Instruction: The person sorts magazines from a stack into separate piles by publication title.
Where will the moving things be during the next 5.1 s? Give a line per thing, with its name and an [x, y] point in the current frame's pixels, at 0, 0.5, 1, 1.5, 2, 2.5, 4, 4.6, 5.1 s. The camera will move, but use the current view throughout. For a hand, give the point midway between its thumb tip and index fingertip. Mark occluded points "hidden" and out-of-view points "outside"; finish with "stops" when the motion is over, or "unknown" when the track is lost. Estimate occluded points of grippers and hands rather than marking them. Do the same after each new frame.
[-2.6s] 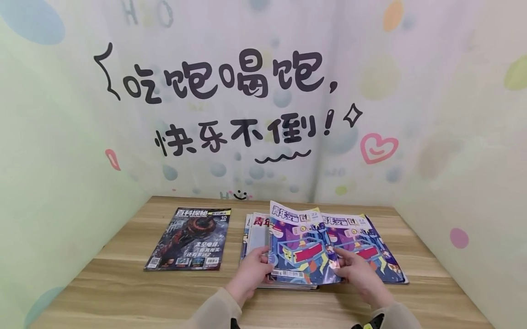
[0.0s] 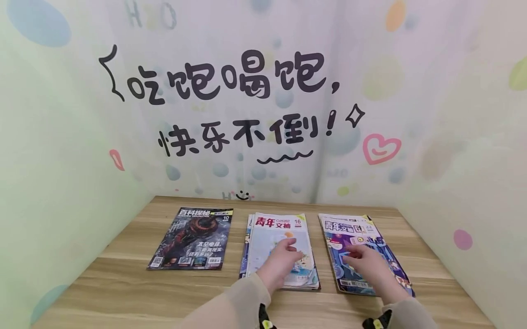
white magazine with popsicle cover: [280, 247] [280, 247] [276, 244] [278, 243] [280, 243] [280, 243] [279, 245] [247, 240] [204, 240]
left hand: [299, 246] [261, 243] [250, 252] [252, 255] [252, 252] [252, 255] [250, 255] [220, 250] [175, 251]
right hand: [343, 253] [307, 248] [306, 261] [309, 264] [309, 264] [308, 263] [310, 258] [280, 253] [234, 250]

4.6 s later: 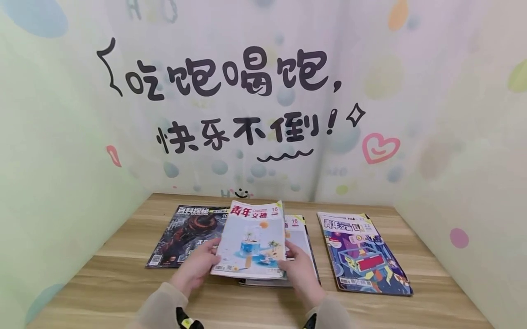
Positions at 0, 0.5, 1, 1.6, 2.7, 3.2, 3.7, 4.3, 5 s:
white magazine with popsicle cover: [251, 239] [206, 239] [195, 240] [291, 239] hidden [371, 265] stops
left hand: [220, 248] [175, 249] unknown
right hand: [281, 251] [235, 249] [224, 249] [319, 252] unknown

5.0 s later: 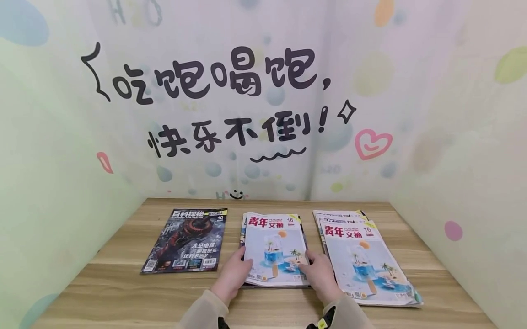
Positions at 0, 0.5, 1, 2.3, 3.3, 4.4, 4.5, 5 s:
white magazine with popsicle cover: [274, 248] [274, 246] [273, 244] [276, 243] [361, 264] [373, 270] stops
left hand: [247, 252] [245, 253] [243, 253] [247, 252] [331, 269] [322, 267] [312, 261] [258, 244]
right hand: [303, 257] [302, 256] [305, 251] [309, 256] [395, 280] [374, 255] [363, 252] [305, 245]

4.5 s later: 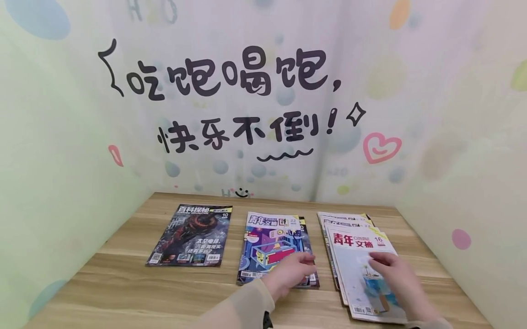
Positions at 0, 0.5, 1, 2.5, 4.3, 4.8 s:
purple illustrated magazine: [273, 248] [276, 249] [274, 248] [275, 244] [344, 266] [382, 283]
left hand: [315, 262] [262, 243] [245, 246] [247, 247] [311, 265] [361, 287]
right hand: [367, 256] [309, 246] [303, 251] [305, 253] [378, 275] [411, 290]

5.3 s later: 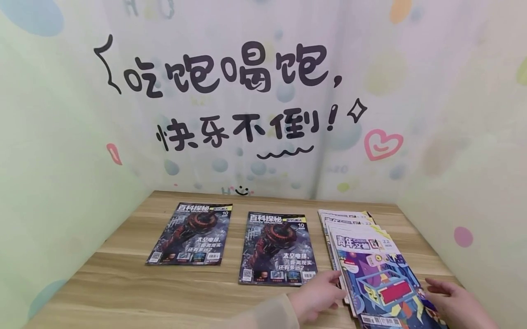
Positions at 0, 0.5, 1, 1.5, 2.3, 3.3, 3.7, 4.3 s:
dark science magazine: [278, 248] [278, 248] [278, 248] [278, 248] [278, 244] [278, 246] [277, 247] [234, 240]
left hand: [345, 282] [295, 254] [253, 240] [248, 245] [248, 244] [247, 244] [245, 244] [201, 240]
right hand: [419, 285] [340, 250] [308, 245] [306, 250] [306, 248] [309, 249] [308, 250] [266, 242]

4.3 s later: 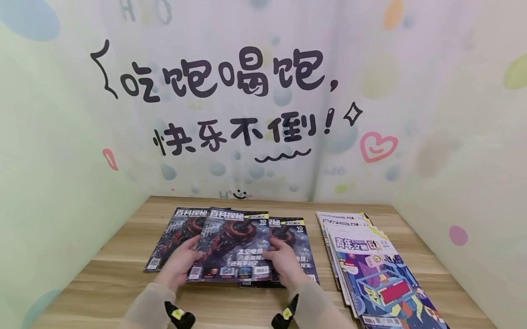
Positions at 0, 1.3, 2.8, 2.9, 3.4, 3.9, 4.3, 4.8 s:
dark science magazine: [234, 244] [188, 250] stops
left hand: [201, 245] [167, 237] [251, 247] [250, 247] [247, 250] stops
right hand: [266, 245] [219, 255] [306, 251] stops

